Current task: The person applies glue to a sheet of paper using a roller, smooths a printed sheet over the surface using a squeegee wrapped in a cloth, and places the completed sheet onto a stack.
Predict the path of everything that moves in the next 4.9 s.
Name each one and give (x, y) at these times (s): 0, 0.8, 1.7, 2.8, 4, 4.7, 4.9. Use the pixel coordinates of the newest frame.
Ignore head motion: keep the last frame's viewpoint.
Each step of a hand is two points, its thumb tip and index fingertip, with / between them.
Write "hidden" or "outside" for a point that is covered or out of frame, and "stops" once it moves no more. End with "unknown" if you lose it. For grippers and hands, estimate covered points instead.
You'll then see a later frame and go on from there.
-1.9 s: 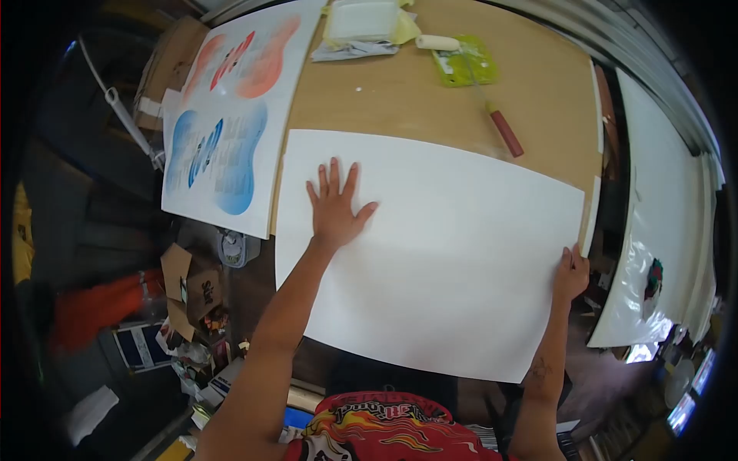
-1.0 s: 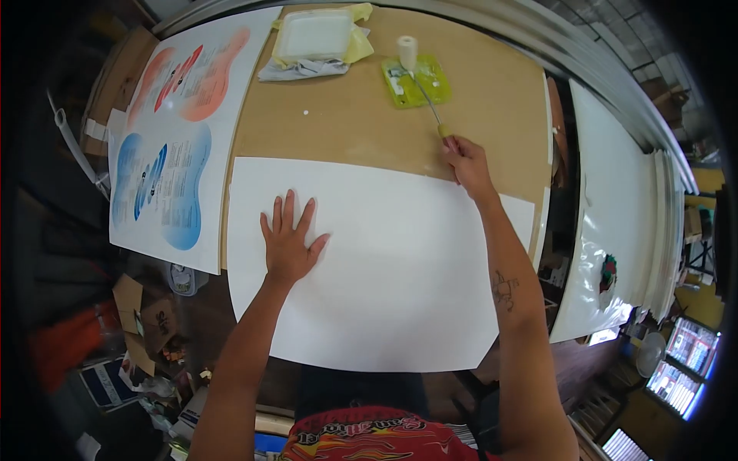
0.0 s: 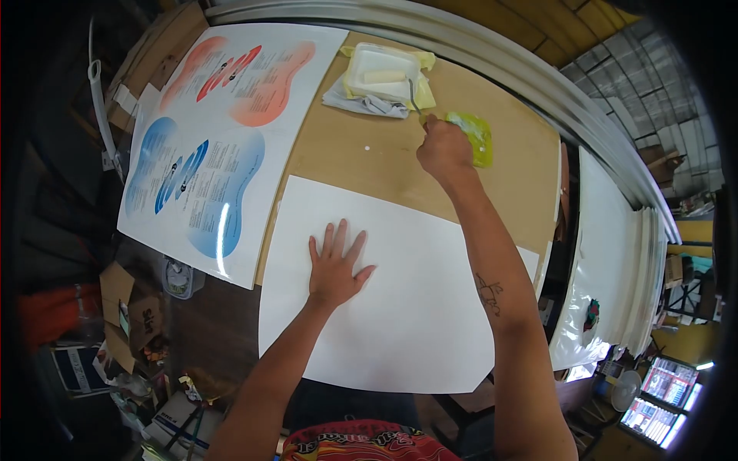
paint roller with red handle: (413, 100) (460, 129) (557, 273) (544, 258) (334, 197) (540, 287) (549, 291)
left hand: (371, 268)/(363, 234) (366, 274)/(359, 236) (362, 274)/(324, 264) (358, 295)/(327, 262) (372, 305)/(329, 278) (351, 305)/(331, 279) (348, 305)/(333, 278)
right hand: (428, 145)/(431, 131) (469, 177)/(473, 159) (575, 301)/(577, 289) (575, 268)/(570, 260) (386, 197)/(376, 186) (575, 307)/(570, 295) (581, 303)/(576, 292)

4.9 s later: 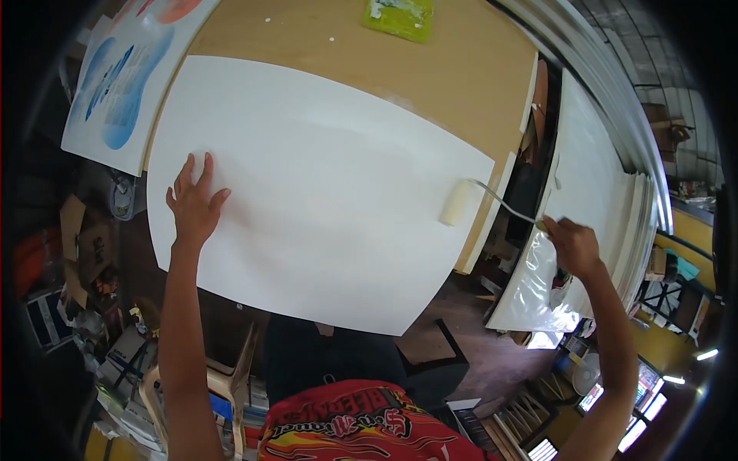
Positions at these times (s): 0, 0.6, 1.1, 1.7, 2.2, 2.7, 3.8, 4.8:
paint roller with red handle: (504, 205) (273, 110) (239, 107) (177, 127) (169, 216) (155, 223) (158, 225) (165, 133)
large white sheet printed on one side: (314, 188) (314, 188) (318, 187) (322, 197) (339, 202) (333, 218) (318, 205) (327, 209)
left hand: (225, 191)/(207, 156) (192, 188)/(163, 180) (166, 193)/(164, 189) (165, 201)/(164, 195) (160, 208)/(171, 209) (160, 210)/(171, 212) (161, 207)/(170, 209) (165, 207)/(174, 209)
right hand: (551, 237)/(546, 219) (337, 134)/(327, 113) (292, 117)/(278, 100) (205, 174)/(213, 170) (146, 280)/(162, 258) (123, 277)/(143, 263) (127, 282)/(143, 264) (141, 193)/(159, 178)

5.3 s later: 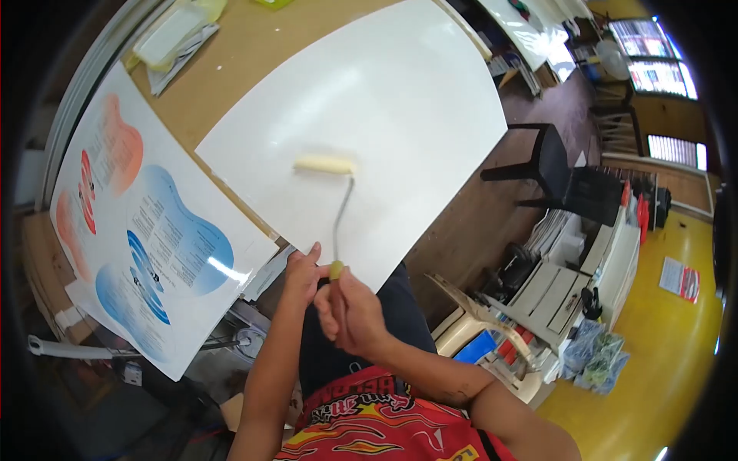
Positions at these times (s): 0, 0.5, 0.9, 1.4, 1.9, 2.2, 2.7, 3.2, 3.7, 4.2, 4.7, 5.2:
paint roller with red handle: (339, 219) (362, 154) (360, 161) (441, 87) (499, 63) (460, 14) (493, 57) (488, 26) (451, 36) (348, 99) (330, 111) (488, 28)
large white sheet printed on one side: (369, 133) (358, 130) (361, 129) (358, 133) (365, 125) (357, 134) (351, 137) (358, 134) (369, 139) (367, 140) (358, 144) (371, 127)
left hand: (320, 241)/(322, 244) (316, 243)/(319, 237) (318, 241)/(321, 236) (318, 242)/(308, 235) (293, 238)/(284, 242) (291, 245)/(283, 250) (290, 247)/(284, 254) (289, 244)/(281, 251) (290, 240)/(282, 248) (306, 233)/(296, 231) (307, 239)/(291, 230) (300, 249)/(286, 243)
right hand: (344, 270)/(323, 276) (348, 184)/(333, 199) (355, 199)/(342, 220) (493, 105)/(493, 100) (527, 84)/(517, 72) (486, 36)/(478, 28) (522, 80)/(512, 67) (521, 19)/(513, 16) (482, 21)/(475, 19) (387, 71)/(386, 69) (372, 80)/(372, 79) (520, 22)/(514, 19)

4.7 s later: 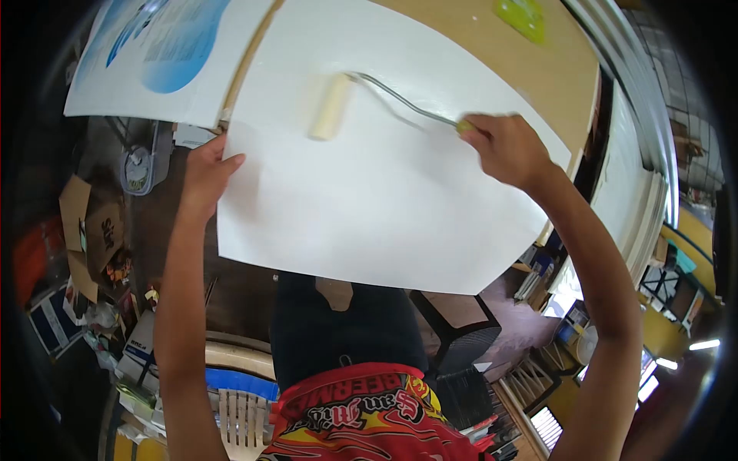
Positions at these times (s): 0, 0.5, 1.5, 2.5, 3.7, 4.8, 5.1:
paint roller with red handle: (406, 103) (570, 231) (440, 89) (565, 130) (583, 203) outside (351, 70)
large white sheet printed on one side: (381, 156) (406, 163) (401, 149) (409, 151) (410, 148) (375, 105) (384, 99)
left hand: (242, 157)/(245, 133) (229, 156)/(231, 137) (238, 158)/(243, 141) (237, 152)/(237, 139) (243, 152)/(245, 135) (247, 156)/(249, 149) (244, 152)/(247, 147)
right hand: (469, 134)/(469, 134) (593, 259)/(592, 252) (493, 117)/(495, 119) (598, 156)/(599, 156) (610, 230)/(612, 237) (455, 44)/(455, 35) (317, 147)/(340, 127)

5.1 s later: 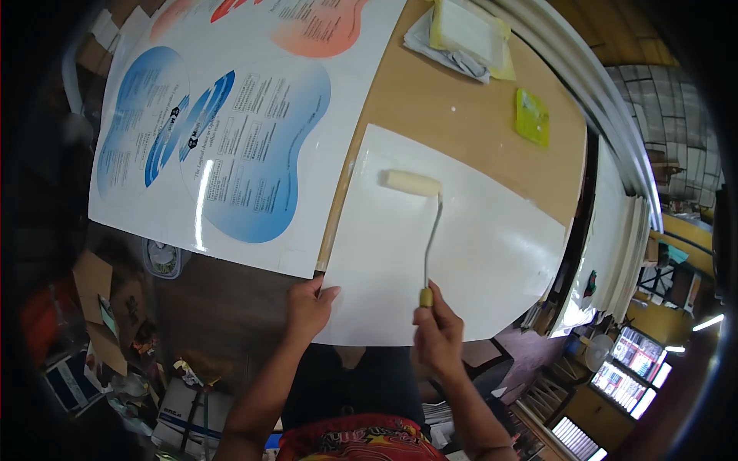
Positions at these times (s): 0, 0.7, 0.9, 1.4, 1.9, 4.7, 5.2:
paint roller with red handle: (431, 239) (405, 215) (411, 220) (459, 260) (506, 237) (546, 161) (546, 161)
large white sheet printed on one side: (444, 244) (448, 254) (450, 263) (451, 272) (442, 272) (291, 431) (250, 403)
white, red and green cloth bundle: hidden hidden hidden hidden hidden (605, 296) (565, 260)
left hand: (336, 290)/(334, 282) (334, 290)/(335, 281) (335, 289)/(335, 281) (334, 288)/(333, 278) (328, 286)/(326, 275) outside outside/(206, 459)
right hand: (422, 309)/(426, 283) (388, 275)/(396, 253) (395, 281)/(406, 255) (436, 309)/(443, 289) (480, 282)/(484, 265) (602, 296)/(602, 294) (555, 278)/(563, 262)

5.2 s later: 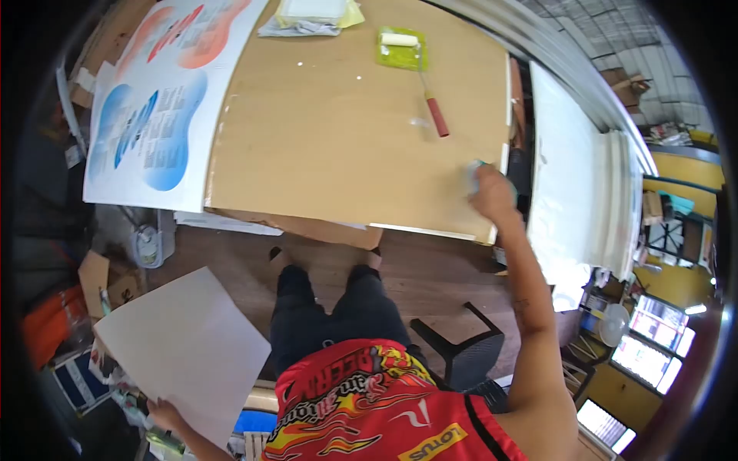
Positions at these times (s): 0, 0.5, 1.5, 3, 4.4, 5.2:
large white sheet printed on one side: (190, 352) (180, 365) (184, 367) hidden (678, 283) (670, 287)
white, red and green cloth bundle: (477, 176) (448, 211) (254, 153) hidden (644, 324) hidden
left hand: (159, 401)/(147, 397) (156, 398)/(143, 391) (170, 401)/(165, 399) unknown
right hand: (469, 199)/(475, 178) (451, 219)/(458, 183) (219, 170)/(225, 164) unknown

